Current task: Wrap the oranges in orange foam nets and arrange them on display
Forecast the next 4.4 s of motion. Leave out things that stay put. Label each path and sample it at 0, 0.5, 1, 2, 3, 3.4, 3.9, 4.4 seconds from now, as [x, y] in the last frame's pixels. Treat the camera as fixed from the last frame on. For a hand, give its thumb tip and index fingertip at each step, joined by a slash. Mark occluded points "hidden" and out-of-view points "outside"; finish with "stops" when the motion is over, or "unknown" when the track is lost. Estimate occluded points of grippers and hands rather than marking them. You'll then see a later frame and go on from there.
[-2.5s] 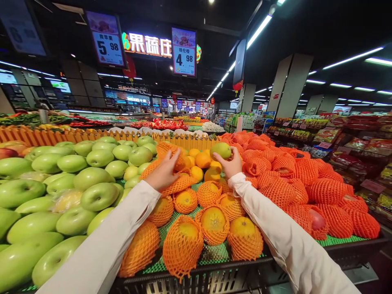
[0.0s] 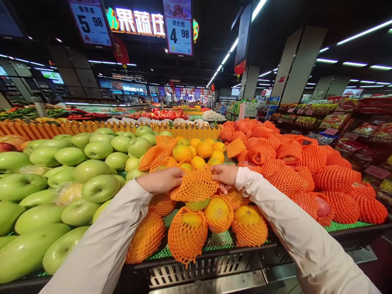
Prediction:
greenish orange: [197, 200] [197, 196] [194, 198] hidden [196, 155] [197, 153] [230, 139] [233, 145]
orange foam net: [195, 185] [198, 193] [194, 198] hidden [198, 155] [198, 153] [230, 139] [233, 145]
right hand: [209, 181]/[205, 181] [213, 184]/[195, 176] [202, 198]/[203, 192] unknown

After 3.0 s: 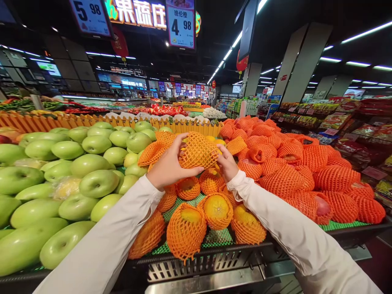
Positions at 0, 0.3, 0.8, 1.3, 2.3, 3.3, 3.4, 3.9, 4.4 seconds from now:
greenish orange: [197, 152] [198, 149] [231, 136] [234, 143] [225, 148] [215, 163] stops
orange foam net: [198, 152] [198, 149] [232, 136] [234, 143] [227, 147] [214, 165] stops
yellow-orange orange: [183, 150] [183, 150] [183, 150] [183, 150] [204, 156] [181, 138] [181, 136] [217, 164] [205, 184]
orange foam net: [236, 145] [236, 145] [236, 145] [236, 145] [236, 145] [236, 145] [236, 145] [237, 145] [226, 141]
left hand: [204, 168]/[192, 135] [199, 167]/[181, 119] [189, 179]/[191, 158] [182, 155]/[181, 146] [197, 165]/[204, 147] [179, 147]/[178, 130] [179, 143]/[178, 127] [215, 177]/[221, 151] [208, 197]/[211, 175]
right hand: [211, 153]/[208, 148] [218, 149]/[205, 143] [235, 131]/[237, 134] [239, 139]/[236, 140] [229, 141]/[236, 142] [215, 170]/[211, 158] [213, 168]/[212, 153] [235, 157]/[235, 154] [229, 137]/[232, 133]

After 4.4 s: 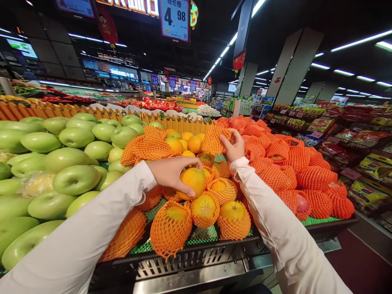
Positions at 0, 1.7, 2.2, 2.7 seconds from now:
orange foam net: [216, 140] [197, 174] [193, 178] [188, 184]
left hand: [195, 195]/[200, 173] [196, 167]/[187, 167] [191, 171]/[183, 170] [186, 172]/[180, 171]
right hand: [220, 136]/[223, 132] [207, 168]/[199, 173] [200, 172]/[197, 177] [185, 180]/[188, 188]

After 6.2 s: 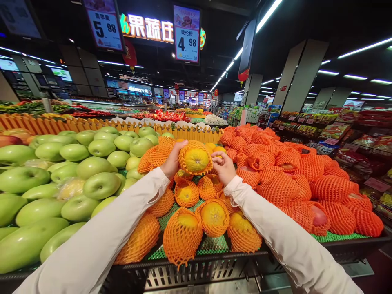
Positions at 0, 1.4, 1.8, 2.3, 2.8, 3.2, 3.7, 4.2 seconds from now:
yellow-orange orange: [196, 159] [236, 151] [226, 160] [222, 161] [219, 161] [222, 162] [219, 162] [222, 163]
orange foam net: [196, 159] [235, 152] [225, 161] [222, 162] [219, 162] [222, 163] stops
bright orange: [206, 153] [206, 153] [206, 153] [206, 153] [206, 153] [206, 153] [199, 149] [197, 173]
right hand: [206, 162]/[210, 157] [228, 152]/[239, 146] [223, 166]/[228, 153] [219, 168]/[231, 157] [220, 171]/[228, 156] [220, 169]/[230, 156] [216, 168]/[225, 155] [220, 168]/[228, 155]

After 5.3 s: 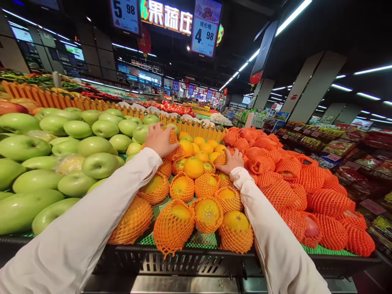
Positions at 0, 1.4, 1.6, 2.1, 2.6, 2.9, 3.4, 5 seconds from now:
yellow-orange orange: [220, 160] [228, 162] stops
orange foam net: [170, 141] [179, 138] [178, 136] [176, 143] [187, 150] [194, 154] [191, 158] [186, 166]
left hand: [178, 143]/[173, 130] [176, 133]/[183, 128] [182, 138]/[182, 124] [182, 139]/[183, 132] unknown
right hand: [217, 166]/[224, 151] [192, 179]/[196, 157] [191, 181]/[194, 158] [192, 179]/[190, 158] [191, 180]/[187, 159] [200, 160]/[196, 158] [209, 151]/[199, 153] [199, 163]/[189, 158]

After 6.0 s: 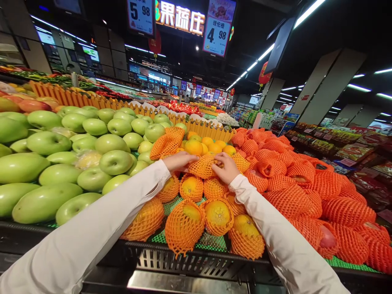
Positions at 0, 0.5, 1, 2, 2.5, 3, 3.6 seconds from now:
bright orange: [203, 167] [204, 168] [218, 150] [217, 155] [213, 157] [214, 155] [204, 152]
orange foam net: [203, 166] [204, 167] [219, 151] [217, 155] [213, 157] [211, 154] [204, 152]
left hand: [202, 159]/[198, 161] [204, 160]/[193, 163] [214, 166]/[216, 154] [208, 152]/[202, 144] [210, 154]/[204, 148] [196, 144]/[195, 138] [210, 164]/[201, 147]
right hand: [211, 169]/[210, 161] [206, 174]/[209, 162] [219, 153]/[216, 154] [218, 158]/[225, 151] [206, 166]/[224, 147] [209, 164]/[227, 146] [210, 158]/[217, 152]

